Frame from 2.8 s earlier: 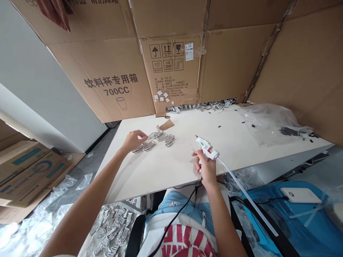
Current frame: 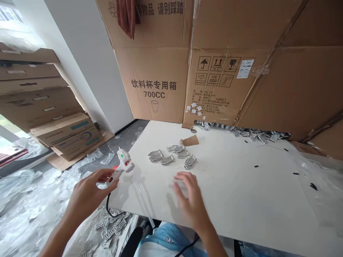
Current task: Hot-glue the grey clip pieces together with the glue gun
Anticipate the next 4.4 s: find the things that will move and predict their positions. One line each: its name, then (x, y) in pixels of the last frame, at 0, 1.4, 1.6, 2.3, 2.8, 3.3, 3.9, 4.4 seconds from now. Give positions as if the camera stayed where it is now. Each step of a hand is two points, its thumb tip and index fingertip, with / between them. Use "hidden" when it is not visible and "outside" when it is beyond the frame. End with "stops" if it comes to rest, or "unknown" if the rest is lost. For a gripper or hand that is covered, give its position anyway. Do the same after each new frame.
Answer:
white hot glue gun: (123, 163) (141, 154) stops
grey clip stack: (190, 162) (192, 160) (192, 160) (191, 162) (192, 161) (202, 154) (205, 153) (205, 155)
grey clip piece: (175, 148) (175, 148) (175, 145) (176, 141) (184, 145) stops
left hand: (118, 179)/(116, 174) (176, 146)/(176, 143) (173, 149)/(176, 143) (175, 146)/(175, 142) (186, 151)/(185, 144) (184, 149)/(184, 144) (184, 150)/(186, 144) (184, 150)/(188, 146)
right hand: (176, 184)/(173, 180) (201, 163)/(188, 155) (199, 163)/(187, 156) (199, 163)/(190, 161) (199, 165)/(193, 162) (208, 158)/(203, 156) (209, 157)/(205, 154) (211, 159)/(206, 156)

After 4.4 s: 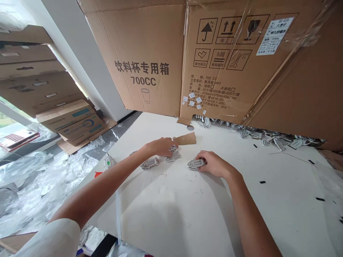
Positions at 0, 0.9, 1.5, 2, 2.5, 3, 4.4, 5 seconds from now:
grey clip stack: (196, 163) (192, 165) (129, 250) outside hidden hidden hidden hidden
grey clip piece: (173, 148) (153, 184) (114, 255) outside hidden hidden hidden hidden
grey clip piece: (173, 156) (87, 246) hidden hidden hidden hidden hidden hidden
right hand: (201, 170)/(197, 165) (198, 172)/(192, 169) (142, 240)/(112, 249) outside unknown

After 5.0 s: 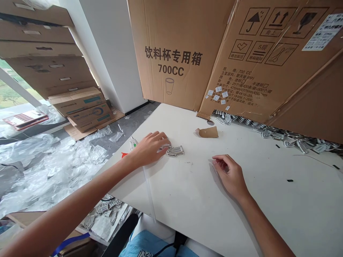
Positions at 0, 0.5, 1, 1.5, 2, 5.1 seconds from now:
left hand: (168, 148)/(171, 146) (167, 149)/(172, 152) (165, 146)/(173, 141) (167, 149)/(169, 148) (165, 150)/(169, 147) (67, 179)/(65, 178)

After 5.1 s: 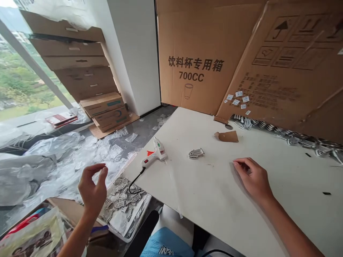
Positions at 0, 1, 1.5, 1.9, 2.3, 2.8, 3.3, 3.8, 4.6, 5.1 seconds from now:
grey clip piece: (197, 154) (197, 154) (197, 154) (198, 153) (195, 152) (206, 166) (208, 171) (151, 148) hidden hidden
grey clip piece: (195, 151) (186, 141) (186, 143) (186, 144) (186, 144) (187, 145) stops
left hand: (106, 167)/(104, 167) (193, 142)/(190, 137) (191, 145)/(189, 142) (201, 157)/(197, 152) (198, 157)/(196, 148) (211, 173)/(206, 162) (215, 178)/(210, 166) (161, 151)/(152, 141) (188, 154)/(190, 150) (190, 151)/(190, 147)
right hand: (235, 163)/(234, 165) (235, 162)/(232, 167) (234, 162)/(231, 167) (234, 163)/(231, 167) (234, 164)/(231, 168) (225, 179)/(217, 167) (223, 180)/(214, 175) (235, 172)/(234, 161) (238, 164)/(238, 157) (239, 164)/(238, 158)

